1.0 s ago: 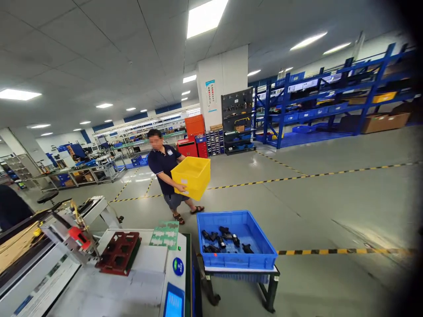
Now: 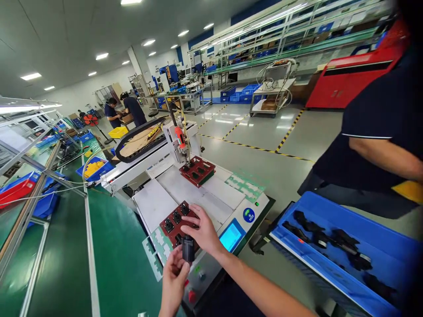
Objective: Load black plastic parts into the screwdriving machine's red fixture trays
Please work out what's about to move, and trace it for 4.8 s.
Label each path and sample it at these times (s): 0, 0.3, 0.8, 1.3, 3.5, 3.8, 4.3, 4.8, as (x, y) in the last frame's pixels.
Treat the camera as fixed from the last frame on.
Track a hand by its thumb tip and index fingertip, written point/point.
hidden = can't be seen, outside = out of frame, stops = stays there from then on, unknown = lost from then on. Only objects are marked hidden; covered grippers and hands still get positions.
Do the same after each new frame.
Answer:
black plastic part: (188, 249) (199, 257) (208, 270) (206, 262) hidden hidden hidden hidden
black plastic part: (199, 224) (199, 224) (199, 224) (199, 224) (199, 224) (198, 222) (197, 249) (201, 263)
left hand: (186, 261)/(181, 247) (199, 265)/(195, 252) (212, 290)/(198, 254) (211, 276)/(196, 251) (192, 265)/(187, 254) (194, 267)/(189, 257) (193, 259)/(189, 244) (205, 278)/(191, 252)
right hand: (183, 226)/(189, 205) (195, 229)/(203, 210) (221, 245)/(224, 227) (216, 268)/(217, 244) unknown

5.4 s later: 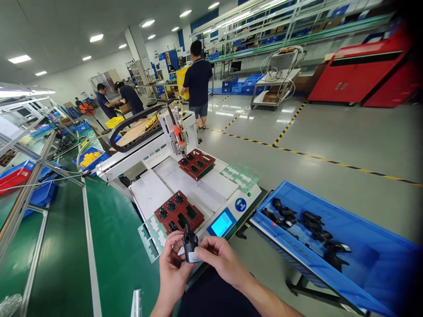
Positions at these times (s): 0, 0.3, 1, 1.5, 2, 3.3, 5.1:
black plastic part: (190, 245) (191, 244) (200, 244) hidden hidden hidden hidden
white label sheet: (137, 303) (137, 303) (137, 303) (137, 303) (127, 290) (188, 252) (132, 312)
left hand: (196, 258)/(183, 238) (197, 257)/(184, 238) (202, 257)/(195, 241) (151, 277)/(151, 279) (132, 282)/(129, 288) (182, 248)/(182, 246) unknown

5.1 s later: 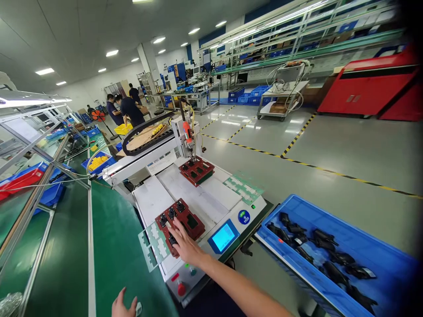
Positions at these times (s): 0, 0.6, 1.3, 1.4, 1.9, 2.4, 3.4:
black plastic part: (172, 239) (172, 254) (176, 252) stops
right hand: (179, 245)/(170, 228) (173, 228)/(182, 206) (186, 248)/(191, 218) (183, 252)/(190, 220) (181, 253)/(190, 219) (182, 252)/(193, 218) (183, 255)/(197, 219)

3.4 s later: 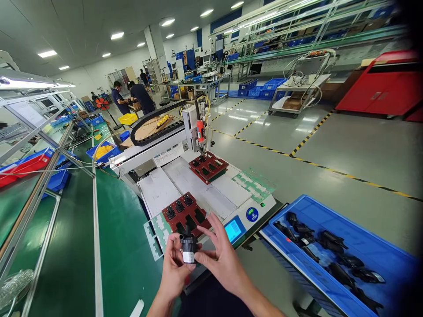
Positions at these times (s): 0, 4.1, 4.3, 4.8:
black plastic part: (170, 213) (183, 254) (190, 256) (203, 257)
left hand: (195, 267)/(183, 240) (185, 265)/(174, 241) (192, 264)/(182, 243) (208, 271)/(197, 243)
right hand: (196, 251)/(211, 215) (237, 233)/(252, 231) (229, 238)/(234, 224) (208, 258)/(213, 229)

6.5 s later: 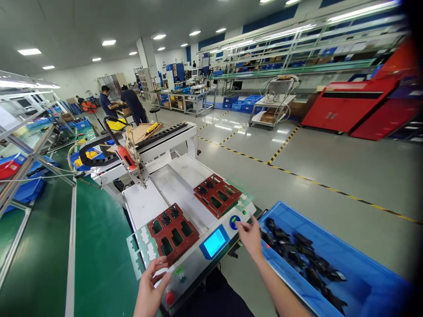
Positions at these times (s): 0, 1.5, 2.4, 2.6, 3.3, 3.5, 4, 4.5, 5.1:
black plastic part: (174, 211) (179, 259) (181, 259) (180, 260) hidden hidden hidden hidden hidden
white label sheet: outside outside outside outside outside outside outside (146, 298) (163, 267)
left hand: (169, 270)/(167, 259) (186, 275)/(174, 246) (186, 273)/(175, 250) (186, 273)/(175, 251) (178, 240)/(178, 233) (150, 240)/(150, 239) outside (146, 300)/(157, 298) (166, 269)/(166, 262)

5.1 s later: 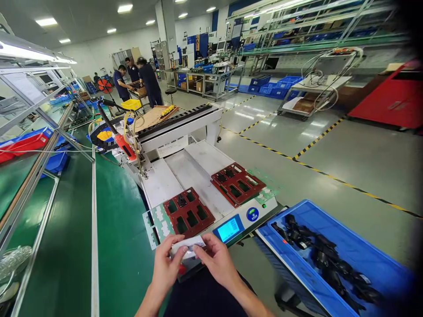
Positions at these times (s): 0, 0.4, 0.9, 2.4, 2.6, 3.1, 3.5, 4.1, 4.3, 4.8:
black plastic part: (181, 201) (181, 201) (181, 201) (181, 201) (181, 201) (181, 200) (175, 219) (180, 233) (182, 233) (183, 234)
white label sheet: (188, 247) (188, 253) (193, 263) (181, 261) (178, 258) (185, 249) hidden hidden hidden hidden
left hand: (186, 247)/(185, 241) (189, 253)/(183, 238) (185, 247)/(184, 255) (175, 241)/(169, 253) (173, 242)/(166, 253) (173, 239)/(165, 254) (179, 228)/(181, 223) (192, 250)/(173, 225) (194, 251)/(176, 225) (196, 254)/(177, 227)
right hand: (195, 245)/(198, 242) (197, 244)/(198, 250) (201, 248)/(202, 254) (180, 241)/(179, 211) (180, 228)/(175, 206) (180, 196)/(180, 180) (183, 199)/(195, 179) (198, 219)/(209, 192) (193, 233)/(203, 199) (191, 237)/(200, 200)

